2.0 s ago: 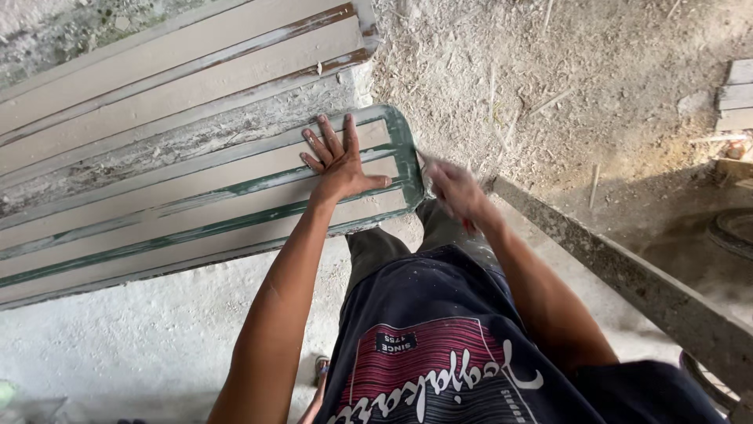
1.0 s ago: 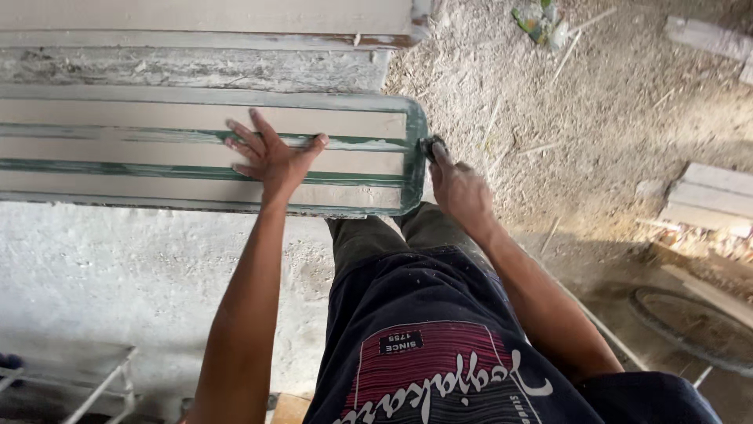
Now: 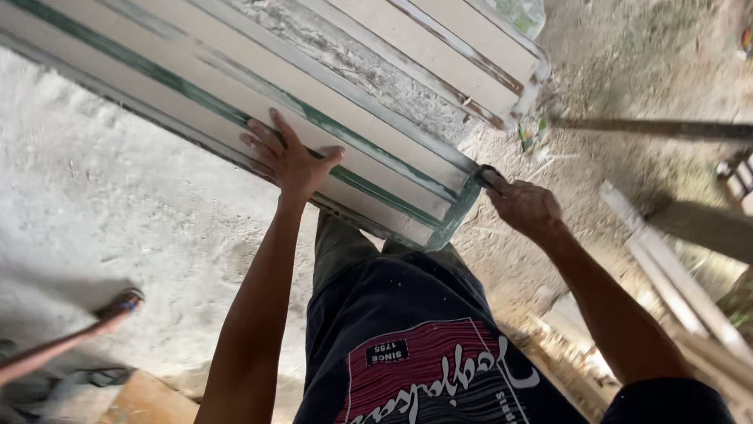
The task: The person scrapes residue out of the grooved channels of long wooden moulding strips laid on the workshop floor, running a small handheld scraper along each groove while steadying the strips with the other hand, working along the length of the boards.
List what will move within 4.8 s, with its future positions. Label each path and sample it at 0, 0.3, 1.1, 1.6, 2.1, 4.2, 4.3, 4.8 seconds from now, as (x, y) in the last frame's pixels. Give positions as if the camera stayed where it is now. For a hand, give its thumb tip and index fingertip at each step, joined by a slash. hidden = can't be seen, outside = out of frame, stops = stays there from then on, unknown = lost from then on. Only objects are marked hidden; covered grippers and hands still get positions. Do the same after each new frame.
small metal scraper with red handle: (497, 184) (434, 115) (487, 160) (416, 108) (299, 25) (528, 184) (532, 175) (385, 91)
left hand: (343, 153)/(269, 112) (350, 148)/(271, 101) (346, 137)/(259, 87) (347, 139)/(264, 90) (347, 135)/(268, 89) (345, 134)/(268, 88) (345, 133)/(264, 85) (342, 130)/(258, 78)
right hand: (488, 192)/(481, 177) (428, 126)/(432, 113) (471, 165)/(469, 141) (405, 109)/(394, 82) (287, 28)/(298, 20) (503, 168)/(499, 163) (517, 177)/(519, 166) (387, 106)/(386, 89)

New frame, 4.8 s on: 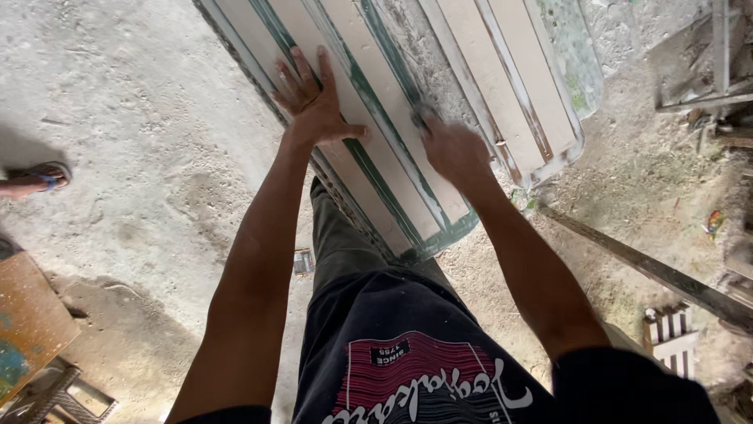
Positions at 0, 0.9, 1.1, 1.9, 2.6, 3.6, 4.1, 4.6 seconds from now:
small metal scraper with red handle: (428, 122) (382, 16) (424, 99) outside outside outside outside outside
left hand: (372, 136)/(321, 48) (361, 100)/(315, 13) (314, 11)/outside (316, 19)/outside (311, 26)/outside (323, 35)/outside outside outside
right hand: (424, 136)/(429, 121) (375, 26)/(384, 11) (410, 93)/(420, 81) outside outside outside outside outside

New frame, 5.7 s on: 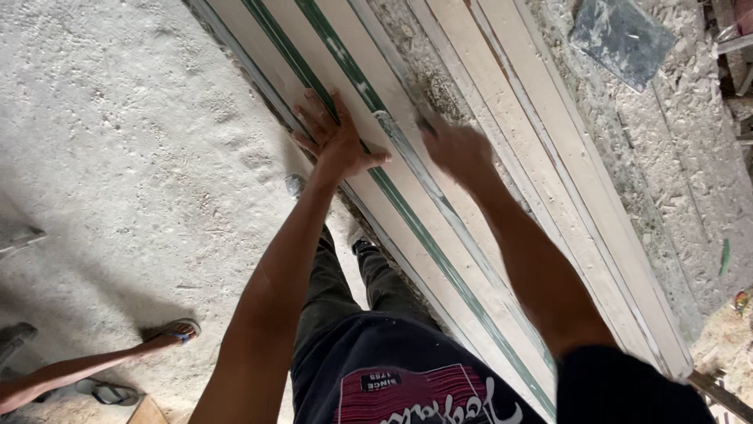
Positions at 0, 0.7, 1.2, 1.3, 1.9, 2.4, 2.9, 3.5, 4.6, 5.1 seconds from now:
small metal scraper with red handle: (429, 127) (448, 121) (433, 129) (394, 53) (415, 72) (504, 199) outside outside (380, 19) (400, 43)
left hand: (390, 159)/(331, 90) (359, 101)/(289, 30) (359, 103)/(289, 33) (361, 100)/(288, 31) (363, 103)/(294, 34) (362, 108)/(295, 41) (362, 103)/(295, 38) (368, 107)/(299, 42) (375, 114)/(314, 50) (375, 127)/(323, 65)
right hand: (427, 137)/(432, 122) (438, 126)/(441, 120) (424, 126)/(432, 119) (385, 56)/(390, 48) (399, 67)/(404, 68) (472, 174)/(476, 169) (382, 14)/outside (371, 7)/(381, 14) (360, 4)/outside (378, 26)/(388, 21)

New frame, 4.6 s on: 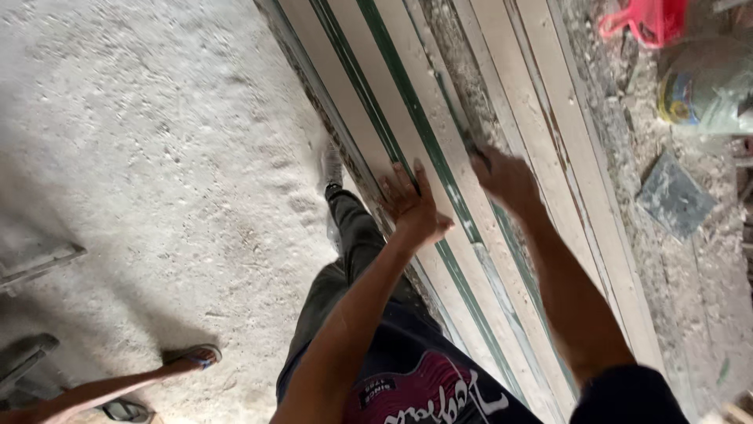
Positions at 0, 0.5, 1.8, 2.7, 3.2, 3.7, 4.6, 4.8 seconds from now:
small metal scraper with red handle: (481, 159) (497, 183) (467, 136) outside (425, 51) (428, 36) outside outside
left hand: (454, 222)/(413, 165) (454, 234)/(418, 176) (351, 9)/outside (346, 28)/outside outside outside outside outside
right hand: (469, 148)/(474, 137) (482, 170)/(486, 158) (452, 125)/(458, 110) outside (413, 42)/(422, 32) (409, 18)/(420, 11) outside outside

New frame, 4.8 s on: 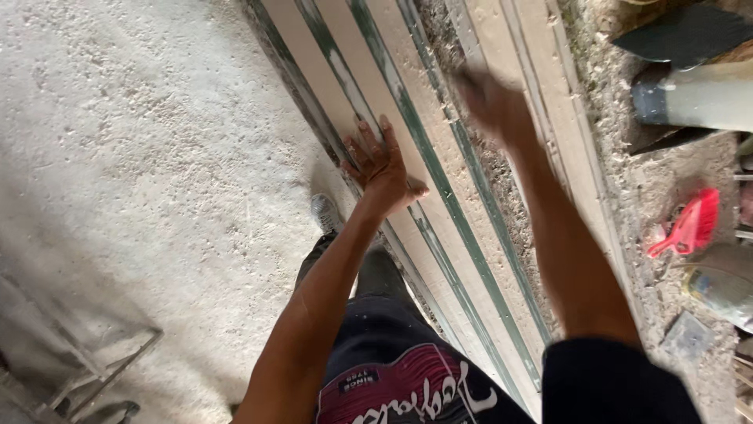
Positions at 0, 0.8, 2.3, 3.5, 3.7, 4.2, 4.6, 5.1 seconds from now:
small metal scraper with red handle: (472, 86) (468, 131) outside (439, 99) (491, 245) (358, 314) (304, 339) (119, 350)
left hand: (430, 191)/(379, 125) (429, 195)/(387, 132) (429, 203)/(394, 147) (394, 226)/(397, 173) (379, 196)/(389, 159) (317, 31)/outside (270, 79)/(287, 32) (255, 112)/(277, 58)
right hand: (462, 93)/(462, 87) (454, 123)/(461, 110) outside (427, 99)/(434, 86) (478, 241)/(482, 235) (352, 307)/(353, 309) (335, 324)/(332, 316) (148, 327)/(136, 333)

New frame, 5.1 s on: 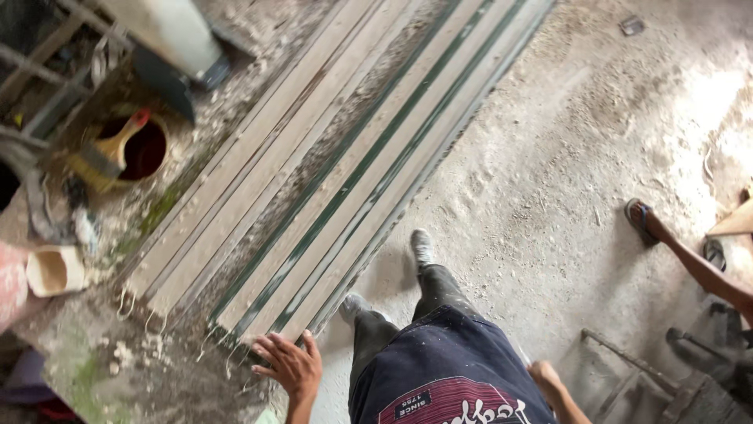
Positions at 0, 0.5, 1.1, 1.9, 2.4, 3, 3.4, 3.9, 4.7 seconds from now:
small metal scraper with red handle: (535, 372) (550, 304) (616, 231) outside outside outside outside outside outside
left hand: (307, 329)/(268, 327) (413, 222)/(404, 227) (542, 87)/(529, 94) outside outside outside outside outside outside
right hand: (510, 355)/(521, 362) (536, 272)/(537, 284) (616, 202)/(603, 216) outside outside outside outside outside outside

